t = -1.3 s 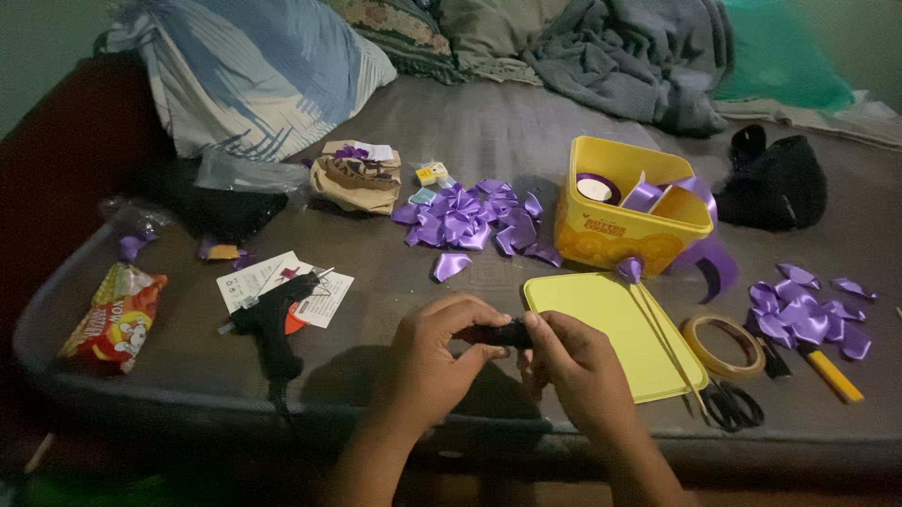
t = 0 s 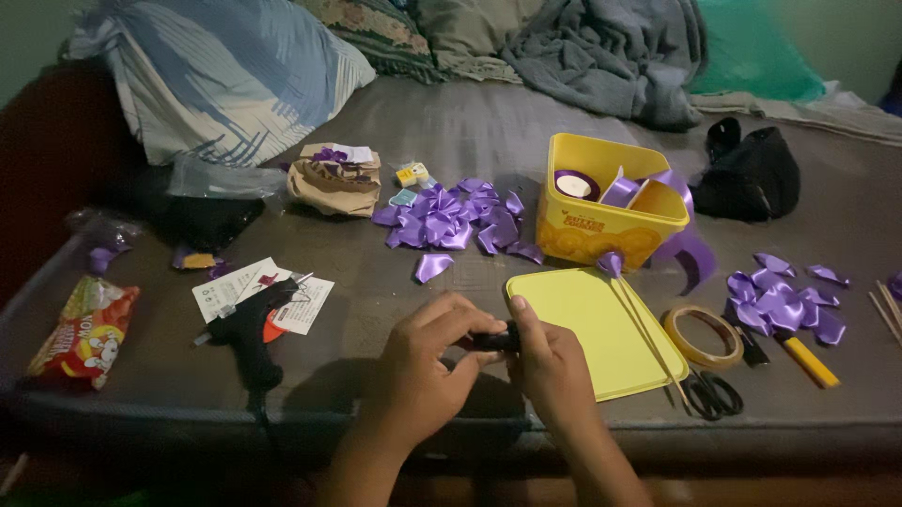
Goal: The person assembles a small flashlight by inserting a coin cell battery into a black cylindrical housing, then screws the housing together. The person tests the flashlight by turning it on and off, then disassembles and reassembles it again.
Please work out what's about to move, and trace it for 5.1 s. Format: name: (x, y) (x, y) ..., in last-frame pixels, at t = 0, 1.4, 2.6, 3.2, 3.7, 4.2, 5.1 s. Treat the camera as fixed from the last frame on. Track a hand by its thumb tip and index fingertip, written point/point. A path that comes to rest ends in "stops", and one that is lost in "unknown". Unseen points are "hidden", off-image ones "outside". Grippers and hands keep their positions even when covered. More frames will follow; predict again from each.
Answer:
black flashlight body with key ring: (483, 341) (477, 326) (490, 345) (470, 333) (466, 331) (481, 337) (501, 332)
black flashlight LED head: (512, 338) (504, 325) (519, 344) (495, 333) (493, 330) (504, 338) (524, 336)
left hand: (492, 355)/(496, 325) (489, 344)/(486, 314) (506, 361)/(504, 330) (481, 351)/(482, 319) (480, 348)/(474, 321) (494, 355)/(490, 323) (522, 353)/(509, 310)
right hand: (522, 303)/(509, 354) (506, 342)/(498, 312) (529, 312)/(516, 366) (503, 332)/(497, 353) (514, 330)/(495, 327) (517, 323)/(513, 354) (537, 310)/(507, 338)

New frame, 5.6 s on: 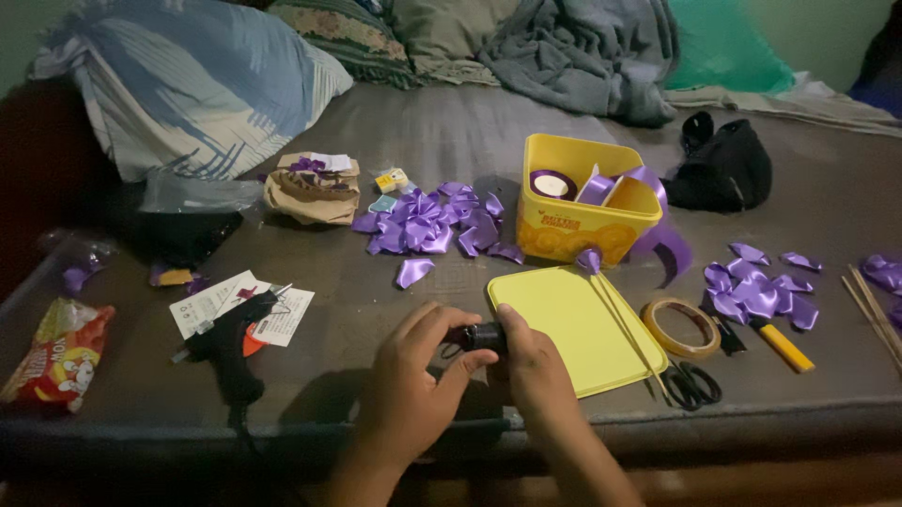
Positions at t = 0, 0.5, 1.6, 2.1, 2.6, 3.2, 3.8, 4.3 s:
black flashlight body with key ring: (476, 337) (482, 340) (466, 342) (467, 350) (500, 370) (496, 364) (489, 362) (485, 352)
black flashlight LED head: (500, 338) (484, 320) (473, 343) (467, 335) (514, 363) (508, 353) (493, 345) (495, 338)
left hand: (493, 352)/(472, 320) (482, 347)/(480, 334) (494, 362)/(472, 306) (487, 353)/(467, 305) (538, 384)/(517, 340) (522, 375)/(502, 321) (489, 366)/(483, 322) (488, 357)/(486, 312)
right hand: (513, 308)/(496, 356) (497, 317)/(477, 344) (476, 355)/(474, 312) (500, 323)/(481, 335) (508, 341)/(474, 340) (505, 309)/(474, 338) (541, 349)/(519, 353) (501, 364)/(498, 362)

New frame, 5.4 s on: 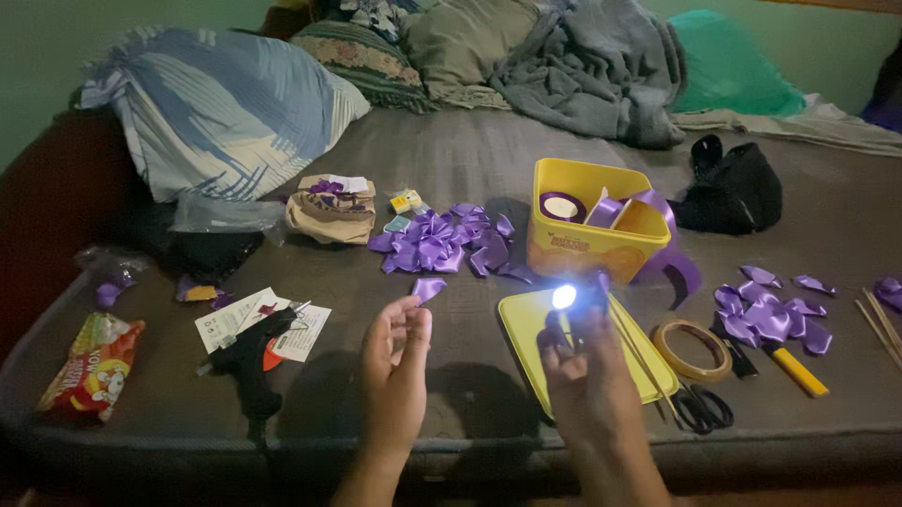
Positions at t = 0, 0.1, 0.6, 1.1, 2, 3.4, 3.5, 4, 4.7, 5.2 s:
black flashlight body with key ring: (586, 297) (589, 308) (510, 348) (513, 343) (524, 355) (525, 326) (511, 344) (494, 357) (495, 347) hidden
black flashlight LED head: (565, 296) (587, 288) (500, 332) (486, 339) (492, 350) (502, 333) (496, 338) (492, 345) (520, 353) hidden
left hand: (422, 316)/(420, 302) (420, 316)/(420, 303) (360, 310)/(414, 294) (342, 307)/(428, 286) (453, 348)/(450, 366) (484, 367)/(481, 324) (506, 374)/(483, 314) (501, 363)/(486, 328) (498, 363)/(493, 330) (501, 377)/(479, 389)
right hand: (592, 312)/(585, 295) (612, 308)/(595, 294) (501, 364)/(518, 323) (502, 363)/(521, 319) (510, 376)/(547, 344) (537, 339)/(542, 314) (529, 343)/(524, 325) (520, 341)/(509, 340) (537, 332)/(503, 351) (504, 368)/(492, 401)

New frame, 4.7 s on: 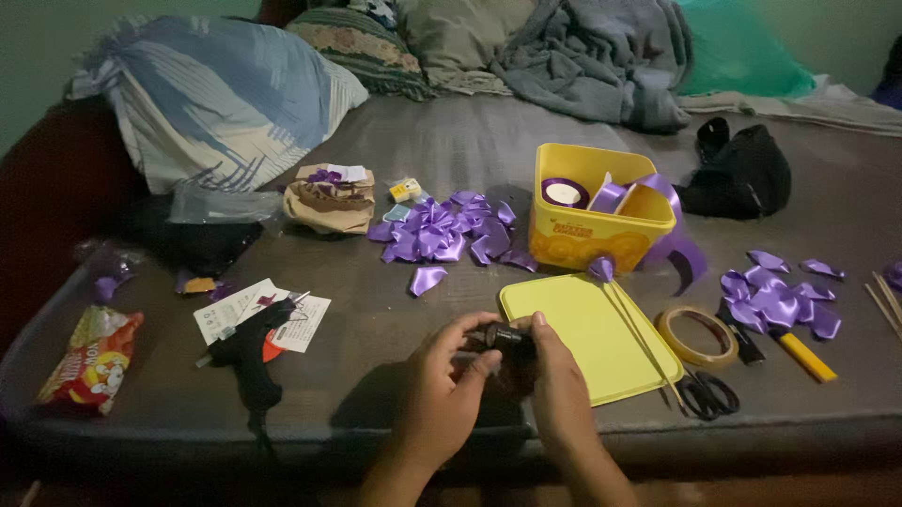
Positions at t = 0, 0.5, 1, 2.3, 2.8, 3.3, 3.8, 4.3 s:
black flashlight body with key ring: (499, 337) hidden hidden (466, 338) (483, 333) (466, 340) (483, 342) (495, 323)
black flashlight LED head: (524, 342) hidden hidden (459, 330) (463, 326) (444, 329) (440, 343) (448, 353)
left hand: (502, 352)/(497, 319) (505, 366)/(482, 379) (476, 340)/(480, 383) (473, 344)/(475, 315) (465, 332)/(467, 314) (428, 309)/(441, 330) (468, 343)/(470, 330) (466, 338)/(481, 330)
right hand: (541, 321)/(508, 341) (508, 358)/(496, 391) (512, 353)/(508, 385) (486, 343)/(467, 332) (479, 344)/(477, 324) (472, 349)/(468, 327) (503, 330)/(476, 326) (486, 331)/(482, 302)

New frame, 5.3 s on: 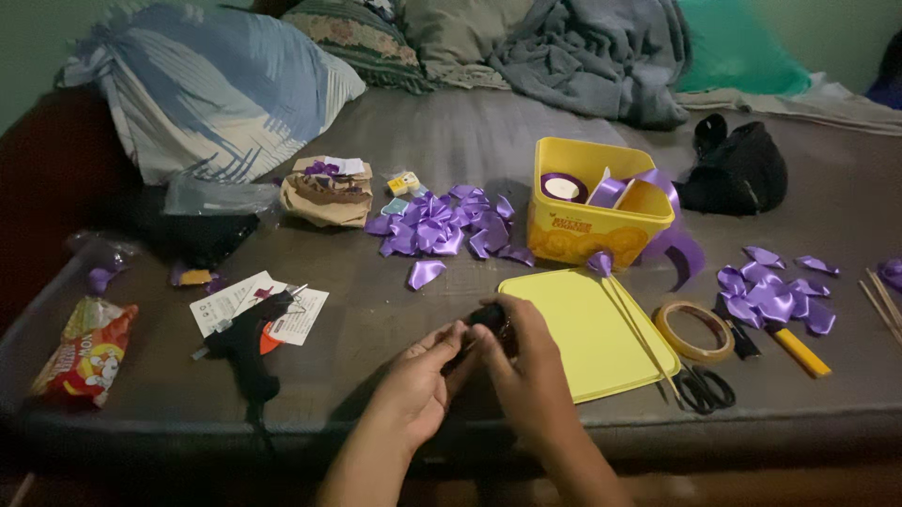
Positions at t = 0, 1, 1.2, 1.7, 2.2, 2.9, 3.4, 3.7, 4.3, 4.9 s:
black flashlight body with key ring: (488, 318) (491, 371) (493, 364) (489, 369) (492, 370) (497, 374) (495, 372) (497, 368) (510, 362) (524, 356)
black flashlight LED head: (454, 358) (431, 345) (429, 341) (429, 344) (430, 348) (429, 347) (426, 348) (426, 347) (408, 333) (393, 321)
silver coin cell battery: hidden (462, 327) (465, 320) (460, 322) (460, 327) (459, 333) (459, 334) (461, 328) (423, 350) (422, 350)
silver coin cell battery: hidden hidden (469, 320) (464, 322) (464, 326) (463, 333) (464, 334) (467, 328) (449, 354) (449, 354)
silver coin cell battery: hidden hidden (473, 320) (468, 321) (470, 324) (468, 333) (468, 334) (471, 328) (481, 328) (510, 325)
left hand: (455, 327)/(473, 326) (466, 336)/(468, 307) (469, 335)/(472, 308) (463, 333)/(462, 308) (452, 340)/(461, 311) (467, 343)/(468, 317) (467, 349)/(463, 326) (468, 340)/(464, 312) (430, 360)/(419, 337) (388, 307)/(404, 291)
right hand: (477, 334)/(490, 303) (480, 326)/(466, 345) (486, 325)/(478, 342) (481, 327)/(464, 329) (483, 331)/(469, 336) (486, 333)/(472, 341) (484, 334)/(471, 342) (486, 329)/(471, 337) (483, 330)/(478, 339) (524, 315)/(515, 331)

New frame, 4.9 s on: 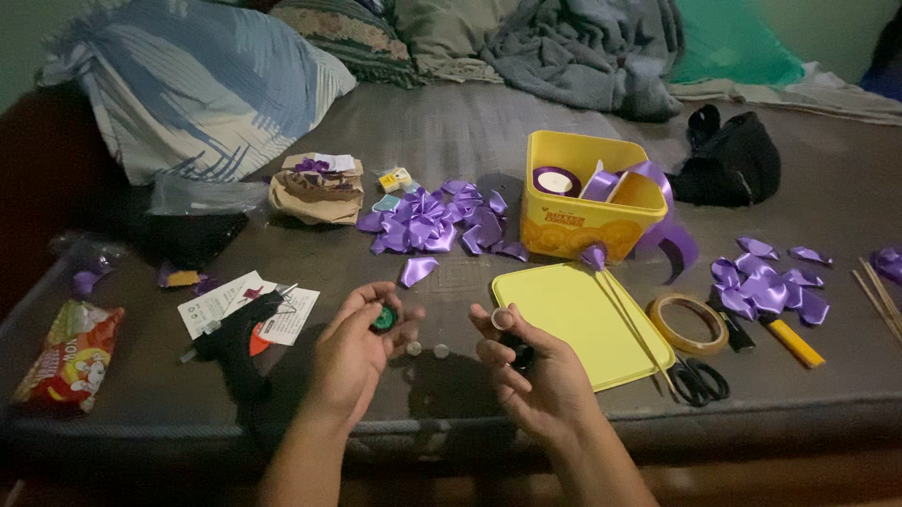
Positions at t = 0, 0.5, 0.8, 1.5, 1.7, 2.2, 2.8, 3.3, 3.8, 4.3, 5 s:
black flashlight body with key ring: (516, 351) (516, 351) (518, 352) (519, 353) (506, 358) (499, 362) (495, 365) (496, 371) (500, 375) (498, 379) hidden
black flashlight LED head: (383, 318) (384, 309) (383, 329) (403, 333) (384, 327) (395, 340) (415, 353) (415, 353) (415, 354) (405, 343) (400, 348)
silver coin cell battery: (413, 348) (413, 348) (413, 348) (448, 320) (400, 296) (406, 299) (434, 312) (450, 322) (458, 341) (459, 345) (451, 349)
silver coin cell battery: (502, 320) (503, 322) (506, 316) (495, 314) (483, 320) (469, 323) (462, 326) (461, 324) hidden hidden hidden
left hand: (377, 304)/(394, 288) (356, 285)/(397, 299) (378, 296)/(405, 312) (446, 327)/(442, 320) (385, 299)/(406, 306) (393, 300)/(413, 312) (420, 310)/(436, 329) (443, 327)/(448, 330) (452, 359)/(453, 327) (451, 341)/(452, 331) (447, 352)/(442, 348)
right hand: (516, 309)/(507, 326) (516, 311)/(505, 321) (520, 308)/(506, 323) (510, 314)/(490, 306) (501, 317)/(481, 312) (487, 318)/(472, 323) (476, 324)/(463, 313) (481, 325)/(459, 317) (480, 334)/(453, 344) (475, 340)/(446, 334) (463, 354)/(444, 344)

